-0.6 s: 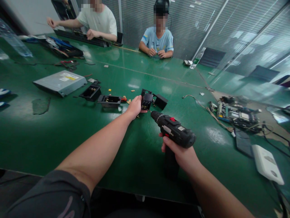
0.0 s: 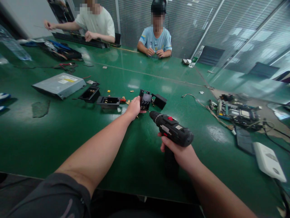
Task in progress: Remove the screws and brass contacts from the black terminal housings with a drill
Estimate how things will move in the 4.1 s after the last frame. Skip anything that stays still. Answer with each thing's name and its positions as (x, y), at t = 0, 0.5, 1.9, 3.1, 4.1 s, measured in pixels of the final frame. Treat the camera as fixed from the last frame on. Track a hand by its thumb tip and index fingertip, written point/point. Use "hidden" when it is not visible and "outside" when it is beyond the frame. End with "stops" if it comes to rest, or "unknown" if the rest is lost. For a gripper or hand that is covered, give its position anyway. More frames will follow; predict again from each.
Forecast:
right hand: (159, 137)/(160, 126) (158, 142)/(161, 122) (160, 138)/(162, 126) (161, 137)/(162, 132) (160, 138)/(163, 134)

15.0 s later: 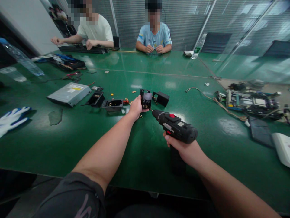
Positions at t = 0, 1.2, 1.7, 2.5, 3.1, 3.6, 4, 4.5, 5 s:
black and red cordless drill: (177, 130) (177, 129) (177, 129) (177, 129) (177, 130) (178, 130) (177, 128) (162, 112) (166, 112)
black terminal housing: (146, 99) (146, 100) (146, 99) (146, 99) (146, 99) (146, 99) (144, 99) (134, 94) (132, 95)
left hand: (140, 94)/(145, 97) (140, 95)/(145, 97) (140, 94)/(145, 97) (140, 94)/(145, 97) (140, 94)/(145, 97) (140, 93)/(145, 97) (138, 93)/(144, 96) (126, 92)/(133, 93) (125, 92)/(132, 93)
right hand: (164, 136)/(165, 124) (163, 136)/(165, 125) (163, 137)/(165, 127) (164, 137)/(166, 127) (164, 137)/(167, 126) (164, 136)/(166, 125) (162, 135)/(164, 127) (152, 123)/(154, 119) (155, 120)/(157, 119)

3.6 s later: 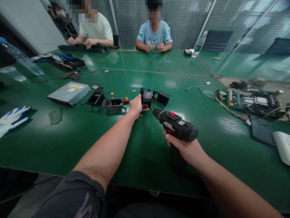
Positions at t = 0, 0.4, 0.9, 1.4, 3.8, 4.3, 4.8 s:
black and red cordless drill: (178, 128) (177, 126) (163, 111) (166, 110) (163, 114) stops
black terminal housing: (146, 98) (144, 98) (134, 93) (132, 94) hidden hidden (130, 94)
left hand: (140, 92)/(145, 96) (138, 92)/(144, 95) (126, 91)/(133, 92) (125, 91)/(132, 92) unknown
right hand: (164, 135)/(167, 124) (163, 134)/(165, 126) (152, 122)/(154, 118) (156, 119)/(157, 118) (153, 123)/(151, 111) stops

